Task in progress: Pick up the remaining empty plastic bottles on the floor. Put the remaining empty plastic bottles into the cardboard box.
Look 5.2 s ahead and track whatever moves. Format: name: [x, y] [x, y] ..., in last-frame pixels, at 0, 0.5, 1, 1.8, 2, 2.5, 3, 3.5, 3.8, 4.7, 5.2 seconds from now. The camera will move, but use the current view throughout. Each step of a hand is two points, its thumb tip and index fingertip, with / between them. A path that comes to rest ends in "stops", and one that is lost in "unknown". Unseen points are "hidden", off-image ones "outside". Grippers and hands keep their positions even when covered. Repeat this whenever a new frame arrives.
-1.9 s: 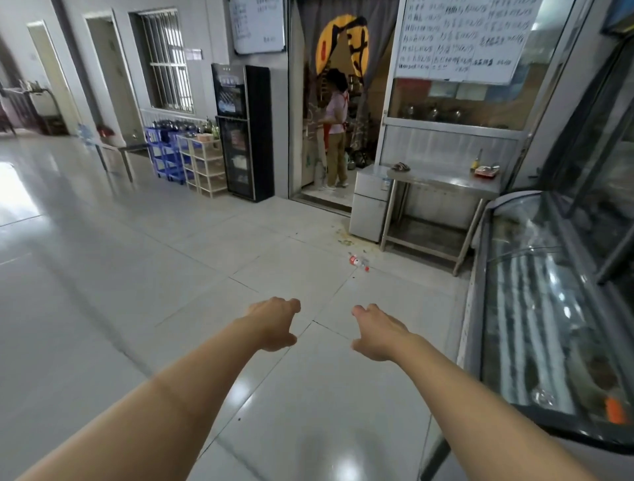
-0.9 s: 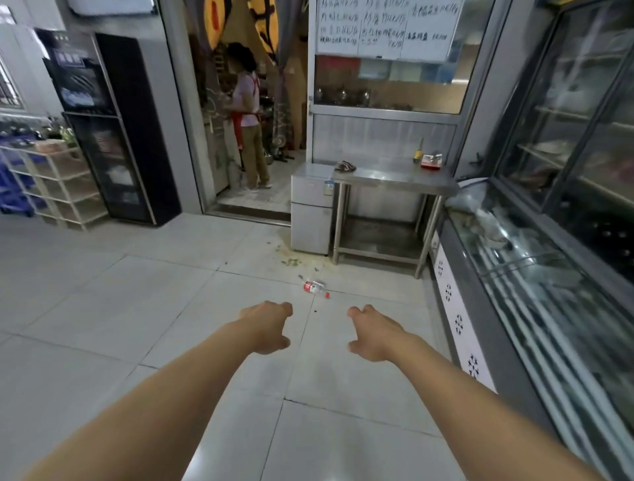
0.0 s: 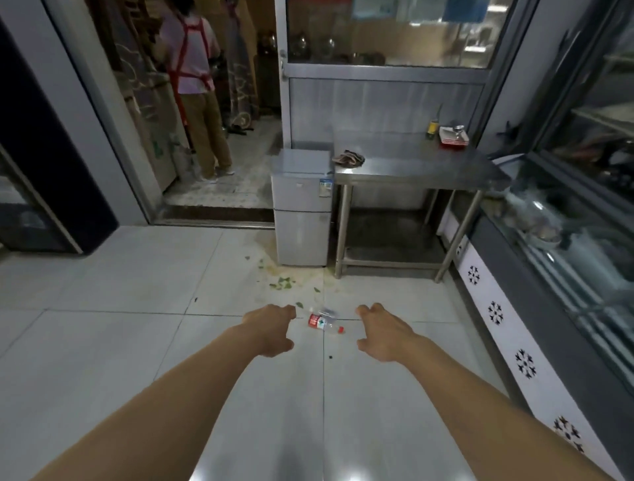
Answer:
plastic bottle with red and white label and red cap: [322, 323] [322, 323] [322, 323] [322, 323] [322, 323] [320, 325] [322, 328] [351, 292] [370, 264] [400, 226] [350, 319]
small clear plastic bottle: [325, 313] [325, 313] [325, 313] [325, 313] [325, 313] [327, 313] [326, 309] [336, 269] [352, 238] [390, 205] [381, 277]
left hand: [295, 337]/[295, 308] [299, 259]/[303, 247] [305, 244]/[310, 239] [310, 275]/[315, 273] [312, 293]/[316, 290] [323, 312]/[325, 307] [321, 311]/[323, 303] [331, 272]/[331, 263] [346, 241]/[348, 233] [376, 202]/[389, 196] [367, 263]/[397, 260]
right hand: [358, 339]/[358, 311] [335, 267]/[339, 252] [332, 257]/[339, 253] [321, 291]/[329, 289] [320, 310]/[329, 306] [322, 328]/[331, 320] [323, 331]/[333, 325] [346, 295]/[361, 294] [361, 267]/[380, 269] [377, 232]/[401, 243] [324, 312]/[324, 345]

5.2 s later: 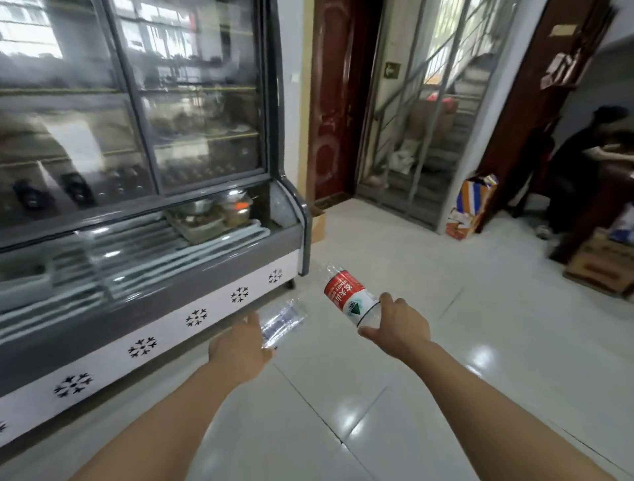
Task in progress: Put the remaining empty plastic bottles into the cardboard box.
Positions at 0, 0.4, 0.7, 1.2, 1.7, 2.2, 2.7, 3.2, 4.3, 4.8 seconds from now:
plastic bottle with red and white label and red cap: [354, 299] [441, 255] [475, 230] [474, 183] [466, 166] [455, 152] [438, 136] [410, 128] [343, 125] [325, 136]
small clear plastic bottle: [277, 325] [373, 267] [408, 240] [423, 194] [428, 174] [423, 162] [410, 146] [392, 138] [336, 137] [331, 143]
left hand: [274, 339]/[255, 315] [370, 279]/[355, 262] [405, 249]/[393, 236] [421, 200]/[412, 191] [428, 178]/[419, 171] [424, 166]/[415, 161] [410, 149]/[404, 145] [395, 141]/[388, 139] [338, 140]/[332, 139] [333, 149]/[329, 150]
right hand: [359, 326]/[382, 300] [439, 280]/[456, 264] [471, 255]/[489, 242] [473, 205]/[486, 196] [464, 184]/[473, 177] [453, 167]/[459, 160] [438, 149]/[443, 144] [410, 138]/[411, 133] [345, 131]/[342, 128] [327, 140]/[321, 138]

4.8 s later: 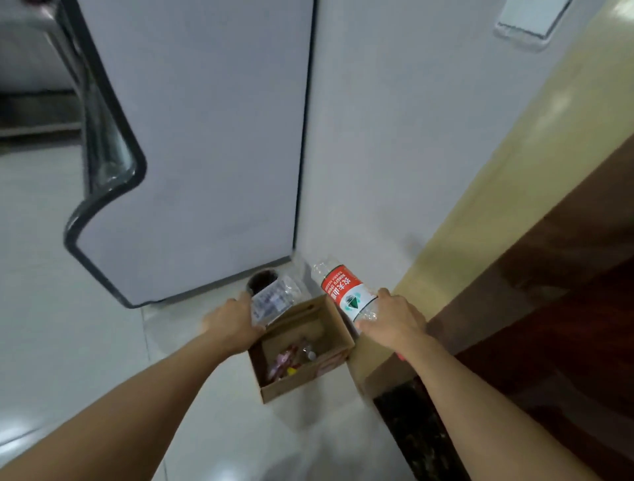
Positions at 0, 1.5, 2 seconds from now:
plastic bottle with red and white label and red cap: [350, 294] [316, 326] [311, 331]
small clear plastic bottle: [271, 301] [288, 346] [290, 351]
left hand: [266, 322]/[249, 299] [291, 354]/[278, 350] [294, 360]/[279, 353]
right hand: [356, 320]/[377, 296] [316, 334]/[327, 326] [317, 345]/[322, 330]

